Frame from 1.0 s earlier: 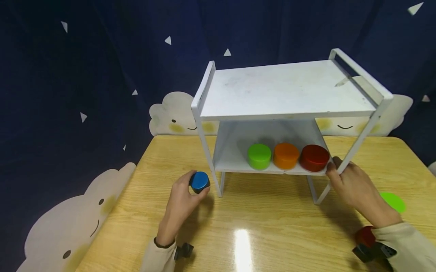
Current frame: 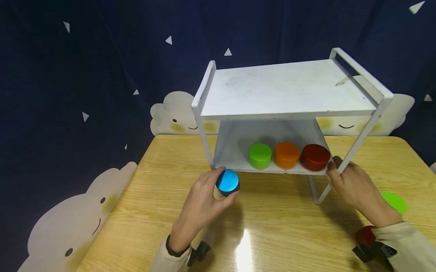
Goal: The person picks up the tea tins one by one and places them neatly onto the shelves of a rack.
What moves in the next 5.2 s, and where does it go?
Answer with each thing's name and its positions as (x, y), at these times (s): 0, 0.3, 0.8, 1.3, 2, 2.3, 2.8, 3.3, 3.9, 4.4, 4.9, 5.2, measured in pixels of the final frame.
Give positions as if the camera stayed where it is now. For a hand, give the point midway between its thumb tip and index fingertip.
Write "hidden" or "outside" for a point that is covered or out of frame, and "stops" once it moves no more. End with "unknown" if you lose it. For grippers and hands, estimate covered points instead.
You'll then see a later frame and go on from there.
blue tea tin: (228, 182) (236, 172) (237, 155) stops
red tea tin: (367, 236) (367, 236) (367, 236) (367, 236) (367, 236) (367, 236) (367, 236) (367, 236) (361, 231) (363, 232) (369, 213) (367, 202)
left hand: (233, 181) (241, 171) (241, 155) (241, 153) (215, 158) (216, 156) (214, 164) stops
right hand: (332, 169) (333, 169) (333, 168) (334, 169) (334, 169) (333, 168) (337, 177) (364, 217) (351, 228) (361, 231) (370, 209) (372, 196)

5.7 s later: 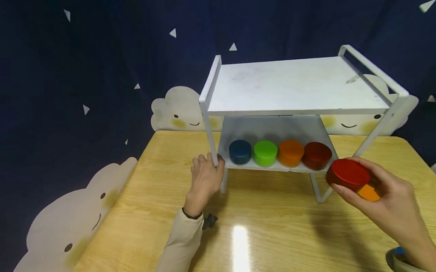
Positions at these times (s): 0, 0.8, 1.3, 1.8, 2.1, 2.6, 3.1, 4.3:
red tea tin: (348, 176) (304, 138) (268, 107) (234, 91) (229, 91) (223, 93) (223, 93) (231, 89)
right hand: (345, 174) (299, 139) (264, 108) (232, 92) (226, 92) (221, 93) (226, 93) (241, 87)

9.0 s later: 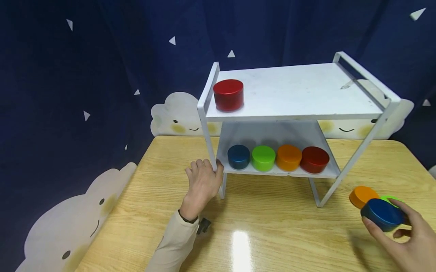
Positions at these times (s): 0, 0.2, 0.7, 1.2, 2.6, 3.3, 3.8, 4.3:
blue tea tin: (381, 215) (381, 209) (377, 201) (370, 195) (350, 176) (341, 157) (324, 137) hidden
right hand: (384, 208) (380, 204) (373, 196) (366, 191) (345, 176) (335, 158) (329, 145) unknown

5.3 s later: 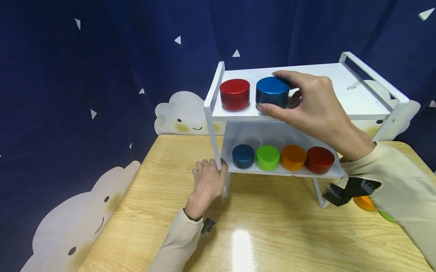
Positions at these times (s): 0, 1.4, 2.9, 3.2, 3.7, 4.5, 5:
green tea tin: (388, 215) (388, 215) (388, 215) (388, 215) (388, 215) (388, 215) (397, 209)

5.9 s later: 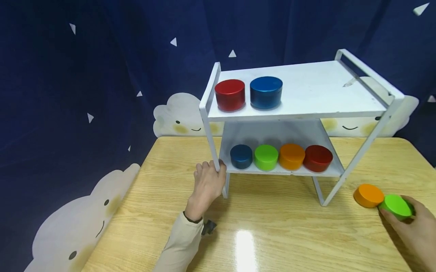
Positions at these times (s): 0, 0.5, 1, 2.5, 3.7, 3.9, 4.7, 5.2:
green tea tin: (396, 208) (397, 214) (398, 209) (383, 185) (361, 170) (358, 164) (356, 144) (356, 127)
right hand: (397, 203) (399, 208) (401, 203) (380, 177) (355, 165) (350, 159) (345, 141) (346, 127)

